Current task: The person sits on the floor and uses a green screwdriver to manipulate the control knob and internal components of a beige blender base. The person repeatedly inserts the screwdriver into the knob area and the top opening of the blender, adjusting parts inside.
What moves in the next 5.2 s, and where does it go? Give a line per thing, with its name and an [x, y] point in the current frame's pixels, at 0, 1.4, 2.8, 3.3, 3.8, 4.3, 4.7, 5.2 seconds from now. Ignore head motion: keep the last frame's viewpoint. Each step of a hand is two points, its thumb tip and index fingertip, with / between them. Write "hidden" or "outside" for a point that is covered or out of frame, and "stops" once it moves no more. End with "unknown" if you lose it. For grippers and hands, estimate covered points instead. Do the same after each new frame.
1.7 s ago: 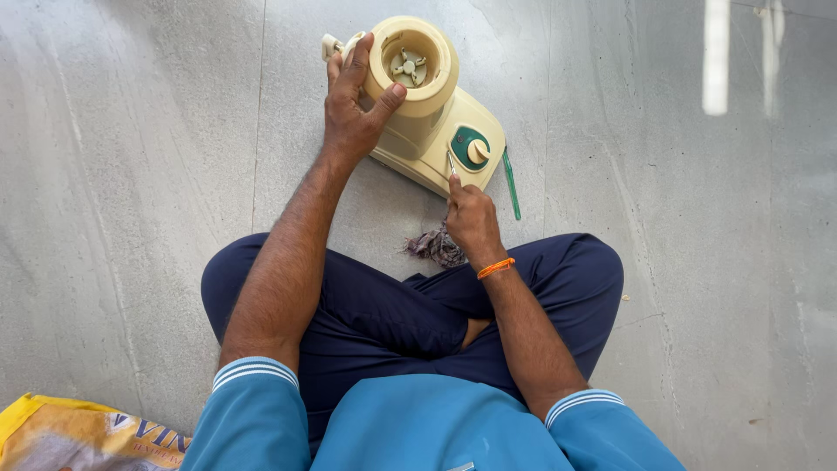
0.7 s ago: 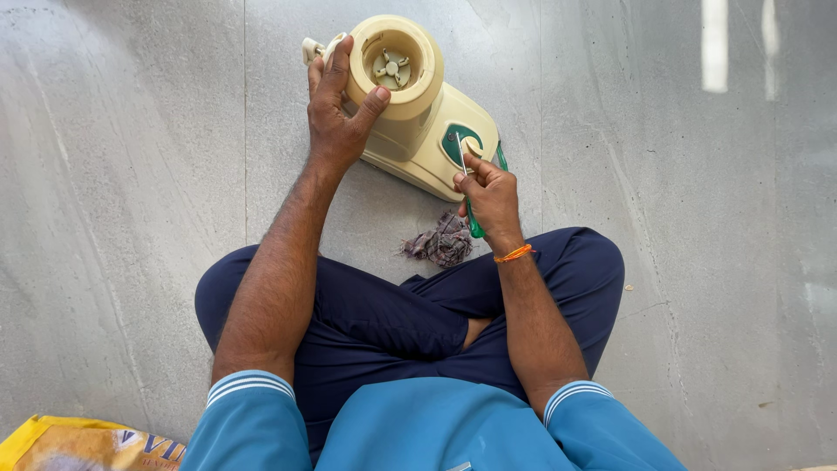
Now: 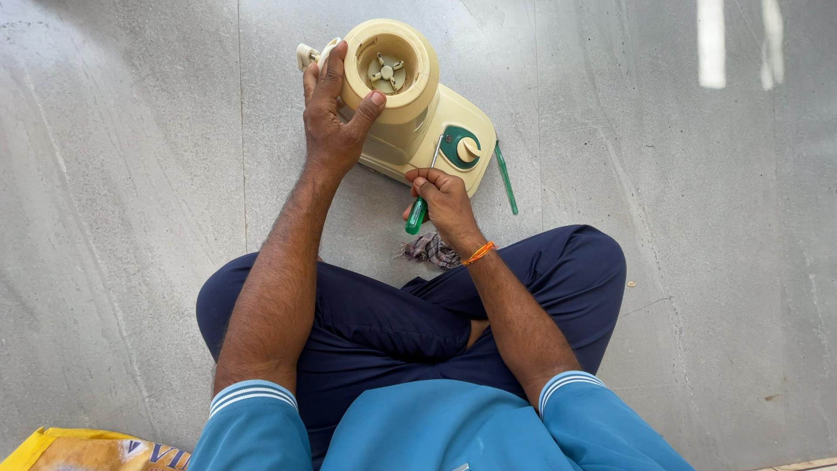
green-handled screwdriver: [424, 194] [418, 181] [426, 202] [457, 207] [454, 191] [443, 177] [447, 188] [435, 174]
right hand: [418, 180]/[406, 179] [416, 162]/[405, 159] [416, 188]/[406, 181] [452, 218]/[463, 184] [450, 219]/[459, 187] [443, 209]/[447, 176] [454, 218]/[450, 182] [440, 206]/[439, 173]

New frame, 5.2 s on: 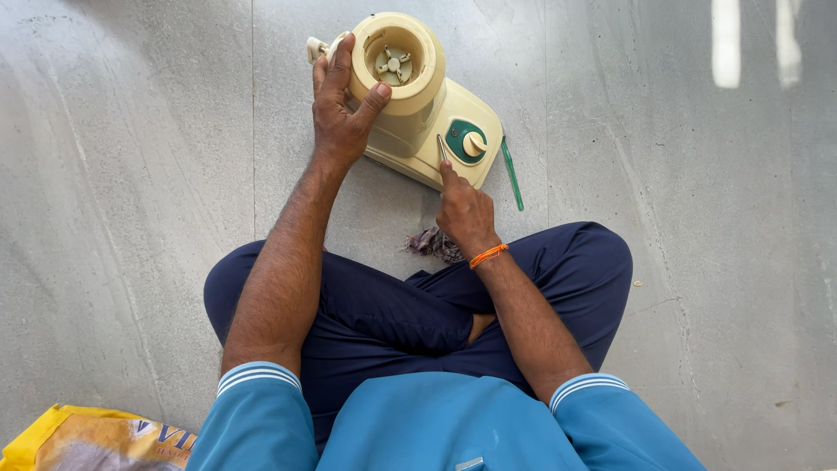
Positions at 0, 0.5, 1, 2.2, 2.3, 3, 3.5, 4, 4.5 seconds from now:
green-handled screwdriver: [446, 165] [447, 205] [365, 150] [363, 144] [361, 145] [360, 144] [355, 148] [356, 151] [356, 155]
left hand: [384, 92]/[347, 43] [439, 174]/[425, 166] [373, 107]/[382, 141] [370, 104]/[381, 139] [365, 103]/[379, 136] [364, 105]/[375, 138] [357, 106]/[371, 141] stops
right hand: [450, 197]/[450, 164] [433, 213]/[449, 180] [429, 158]/[456, 96] [417, 181]/[438, 126] [425, 196]/[445, 135] [415, 171]/[448, 117] [397, 203]/[428, 141] [411, 221]/[414, 196] [457, 183]/[491, 143]

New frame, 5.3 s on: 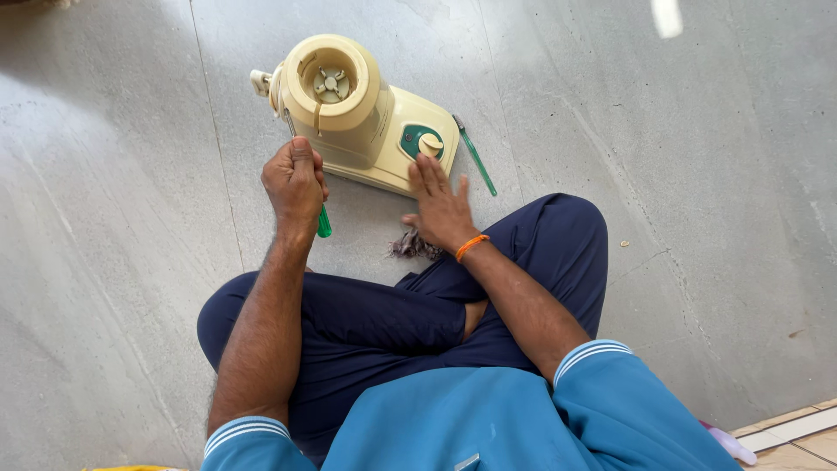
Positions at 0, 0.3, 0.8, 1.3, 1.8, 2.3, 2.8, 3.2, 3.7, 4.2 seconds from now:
green-handled screwdriver: [307, 178] [314, 182] [409, 234] [427, 226] [504, 113] [500, 112] [494, 119] [492, 124] [491, 114] [487, 132]
beige blender base: [361, 119] [356, 124] [352, 107] [352, 107] [352, 107] [357, 102] stops
left hand: [299, 137]/[320, 167] [308, 143]/[327, 173] [421, 206]/[421, 223] [432, 201]/[433, 211] [377, 119]/[342, 79] [372, 120]/[340, 66] [371, 118]/[340, 67] [371, 118]/[340, 67] [370, 122]/[340, 67] [363, 122]/[337, 66]
right hand: [404, 219]/[414, 166] [416, 184]/[441, 123] [424, 212]/[410, 191] [434, 193]/[435, 191] [470, 120]/[465, 118] [467, 119]/[461, 119] [462, 126]/[456, 124] [460, 130]/[454, 128] [461, 121]/[455, 118] [455, 136]/[450, 133]

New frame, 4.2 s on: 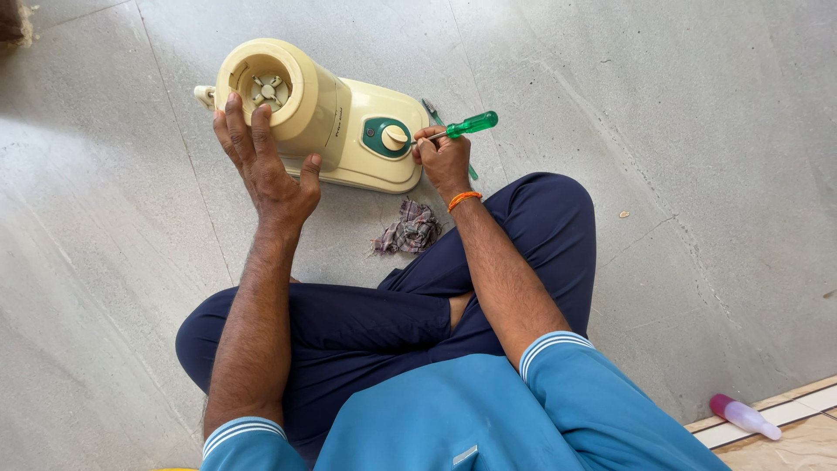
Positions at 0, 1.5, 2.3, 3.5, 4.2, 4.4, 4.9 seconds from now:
green-handled screwdriver: [455, 130] [422, 155] [409, 155] [177, 205] [173, 194] [176, 197] [179, 175]
beige blender base: [315, 119] [305, 125] [297, 133] [278, 133] stops
left hand: [313, 150]/[264, 105] [308, 157]/[255, 111] [301, 162]/[249, 118] [189, 182]/[216, 189] [186, 169]/[207, 179] [188, 172]/[207, 176] [187, 159]/[184, 141]
right hand: [422, 139]/[416, 137] [394, 160]/[389, 156] [379, 161]/[374, 158] [340, 224]/[348, 225] [342, 222]/[338, 158] [382, 206]/[415, 151] [374, 192]/[406, 139]

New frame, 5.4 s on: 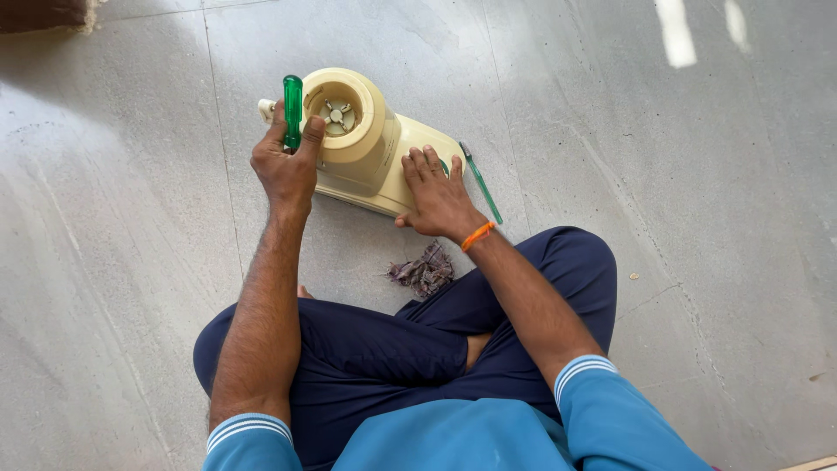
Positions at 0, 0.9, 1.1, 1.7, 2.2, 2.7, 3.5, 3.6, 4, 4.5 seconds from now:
green-handled screwdriver: [292, 135] [299, 129] [302, 127] [300, 132] [247, 126] [221, 124] [279, 124] stops
left hand: [316, 119]/[295, 107] [320, 124]/[295, 97] [322, 124]/[298, 99] [320, 130]/[298, 107] [258, 111]/[272, 125] [234, 107]/[251, 119] [307, 106]/[294, 105] [310, 109]/[296, 108] [317, 122]/[302, 116] [315, 127]/[306, 121]
right hand: [396, 225]/[407, 156] [338, 178]/[349, 110] [328, 106]/[331, 73] [344, 242]/[348, 221] [289, 120]/[330, 76] [307, 175]/[289, 140] [388, 269]/[395, 213] [383, 209]/[406, 162] [400, 232]/[395, 222] [404, 205]/[401, 131]

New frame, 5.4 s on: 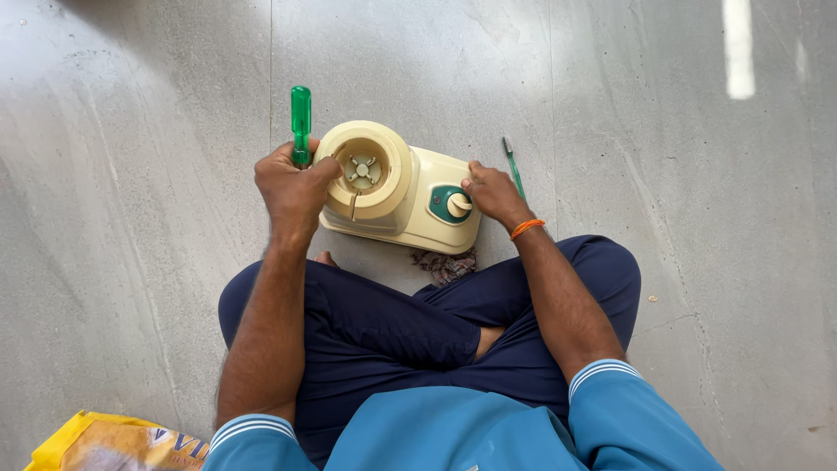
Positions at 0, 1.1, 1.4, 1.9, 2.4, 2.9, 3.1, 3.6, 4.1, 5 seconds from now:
green-handled screwdriver: [301, 148] [314, 139] [313, 139] [311, 134] [313, 136] [311, 137] [313, 139] [312, 139] [312, 142] [489, 190]
beige blender base: [391, 188] [396, 195] [394, 195] [394, 188] [396, 190] [396, 191] [397, 193] [397, 193] [395, 195] [411, 179]
left hand: [331, 158]/[324, 146] [341, 137]/[324, 149] [341, 138]/[322, 149] [339, 134]/[321, 147] [340, 135]/[323, 149] [337, 134]/[321, 149] [339, 135]/[321, 152] [337, 136]/[321, 153] [338, 138]/[320, 155] [492, 222]/[468, 224]
right hand: [462, 179]/[472, 161] [419, 203]/[412, 164] [459, 215]/[474, 184] [444, 202]/[449, 172] [464, 209]/[446, 175] [475, 284]/[462, 246] [482, 245]/[476, 207] [487, 248]/[480, 215] [478, 190]/[479, 191] [528, 224]/[485, 195]

